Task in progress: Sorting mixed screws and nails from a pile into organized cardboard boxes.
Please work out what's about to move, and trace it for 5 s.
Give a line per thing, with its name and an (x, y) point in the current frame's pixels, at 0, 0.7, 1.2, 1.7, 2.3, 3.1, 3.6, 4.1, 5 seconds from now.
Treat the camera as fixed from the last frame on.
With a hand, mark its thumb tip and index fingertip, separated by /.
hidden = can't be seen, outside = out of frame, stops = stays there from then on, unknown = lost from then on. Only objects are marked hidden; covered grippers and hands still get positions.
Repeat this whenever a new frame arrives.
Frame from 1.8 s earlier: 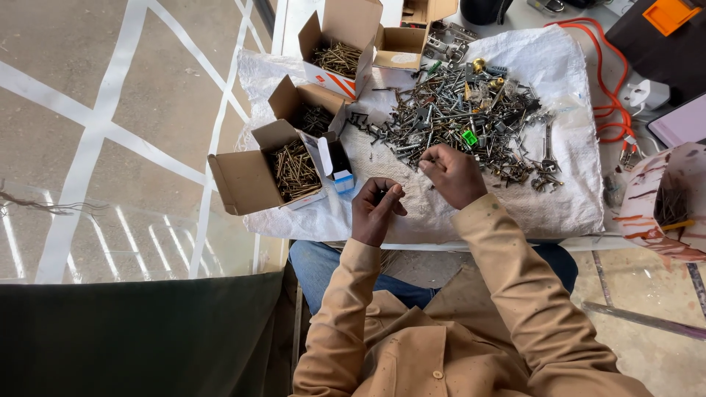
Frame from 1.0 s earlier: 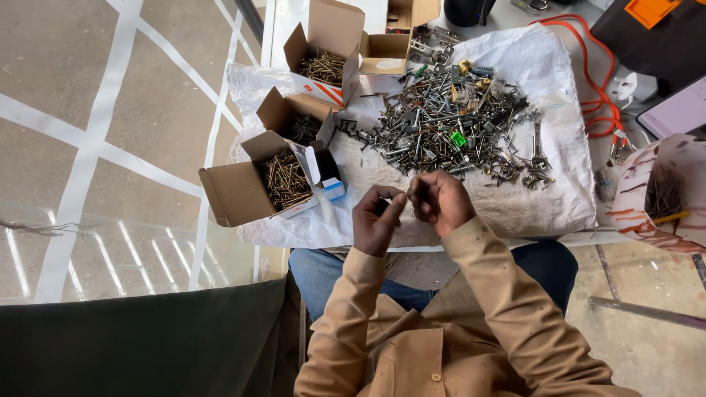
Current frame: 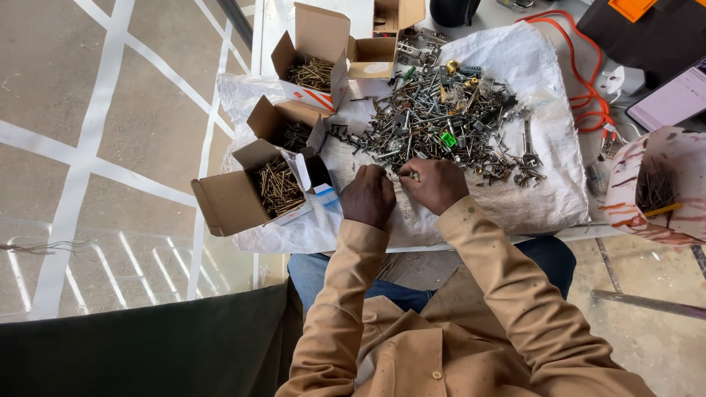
handful of small dark screws: hidden hidden hidden hidden hidden hidden (435, 197) (397, 213) (390, 232)
left hand: (384, 178)/(382, 178) (393, 174)/(387, 176) (398, 174)/(393, 172) (449, 188)/(448, 183) (439, 178)/(434, 174) (445, 173)/(443, 172) (411, 187)/(428, 175) (383, 199)/(398, 182) (372, 214)/(392, 198)
right hand: (401, 179)/(402, 174) (457, 160)/(454, 163) (484, 168)/(481, 183) (450, 172)/(434, 188) (526, 151)/(509, 179) (473, 171)/(454, 176) (476, 169)/(434, 169) (412, 197)/(387, 190) (441, 201)/(441, 195)

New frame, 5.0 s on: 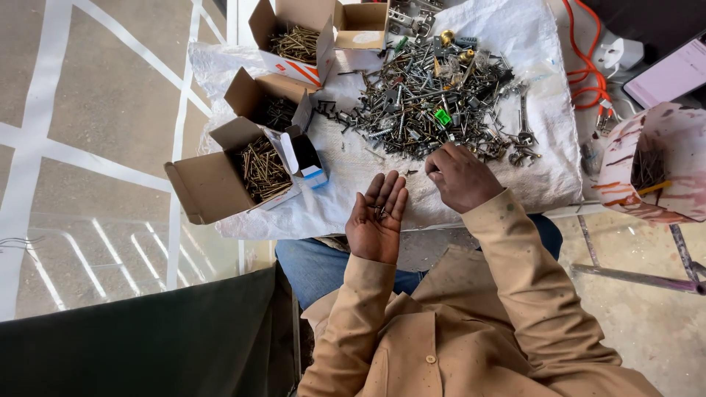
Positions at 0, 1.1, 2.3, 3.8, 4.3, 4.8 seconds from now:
right hand: (430, 179)/(431, 173) (421, 154)/(421, 151) (383, 191)/(380, 191) (410, 156)/(413, 156) (385, 190)/(382, 188) (415, 152)/(412, 146)

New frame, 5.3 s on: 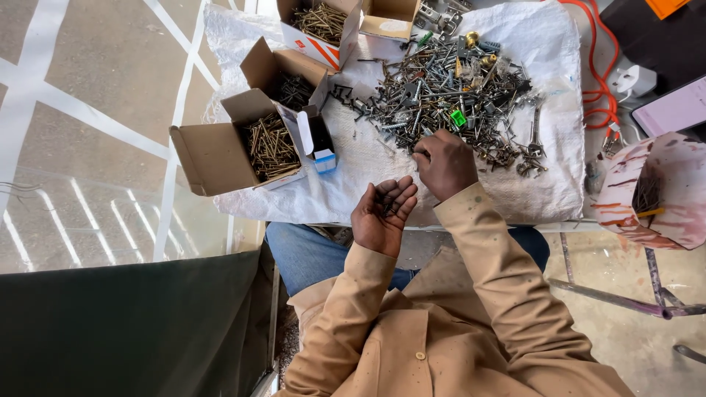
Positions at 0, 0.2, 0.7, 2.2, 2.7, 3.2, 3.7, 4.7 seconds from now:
right hand: (417, 157)/(418, 152) (420, 152)/(422, 149) (400, 184)/(398, 181) (436, 166)/(436, 156) (438, 162)/(438, 160) (407, 179)/(406, 174) (428, 162)/(434, 159) (417, 152)/(420, 147)

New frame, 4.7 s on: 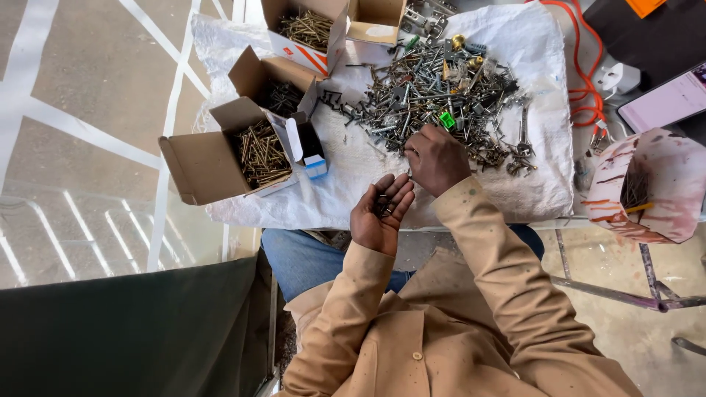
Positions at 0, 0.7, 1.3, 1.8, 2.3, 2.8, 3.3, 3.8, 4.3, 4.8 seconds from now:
handful of small dark screws: (382, 205) (382, 205) (385, 187) (363, 164) (336, 135) hidden hidden hidden hidden hidden
left hand: (373, 186)/(392, 177) (371, 186)/(390, 177) (371, 164)/(392, 172) (428, 175)/(429, 162) (307, 161)/(298, 162) (299, 154)/(296, 154) (315, 164)/(306, 155) (413, 181)/(414, 165) (412, 188)/(405, 170) (408, 191)/(398, 175)
right hand: (407, 154)/(410, 150) (400, 179)/(397, 181) (425, 157)/(410, 160) (406, 149)/(391, 166) (348, 101)/(317, 109) (267, 133)/(279, 116) (299, 150)/(300, 117) (418, 168)/(415, 159) (437, 157)/(435, 151) (414, 156)/(413, 150)

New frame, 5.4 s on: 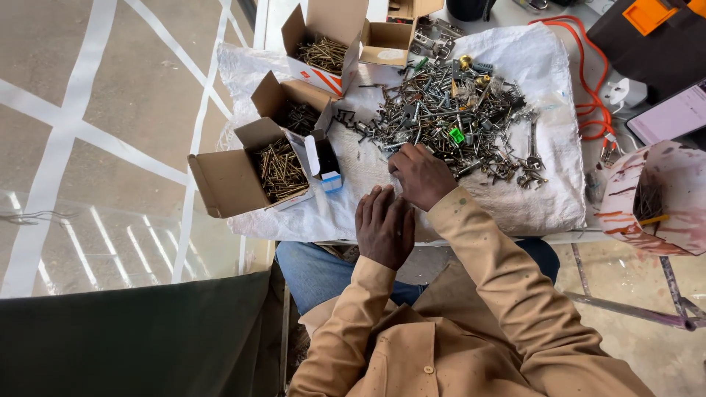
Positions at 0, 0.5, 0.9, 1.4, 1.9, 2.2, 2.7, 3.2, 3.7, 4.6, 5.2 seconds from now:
left hand: (414, 207)/(404, 196) (376, 236)/(375, 253) (379, 226)/(385, 233) (391, 199)/(387, 214) (391, 202)/(386, 210) (408, 201)/(403, 206) (432, 204)/(427, 204) (410, 211)/(414, 208) (397, 175)/(395, 172) (400, 179)/(398, 177) (399, 175)/(399, 177)
right hand: (396, 174)/(397, 170) (402, 178)/(398, 176) (408, 170)/(400, 171) (405, 201)/(396, 171) (414, 166)/(396, 158) (419, 158)/(396, 147) (423, 156)/(395, 147) (422, 217)/(407, 211) (418, 231)/(406, 229) (421, 206)/(419, 193) (428, 163)/(427, 153)

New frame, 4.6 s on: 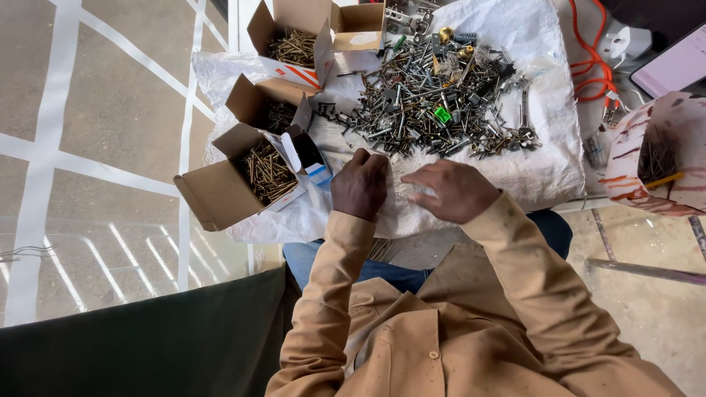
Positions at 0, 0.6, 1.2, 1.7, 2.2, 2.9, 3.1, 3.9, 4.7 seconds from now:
right hand: (407, 194)/(405, 180) (414, 148)/(411, 137) (418, 151)/(417, 146) (457, 135)/(449, 134) (420, 151)/(424, 147) (405, 150)/(408, 145) (406, 151)/(408, 146) (442, 110)/(426, 118) outside/(337, 3)

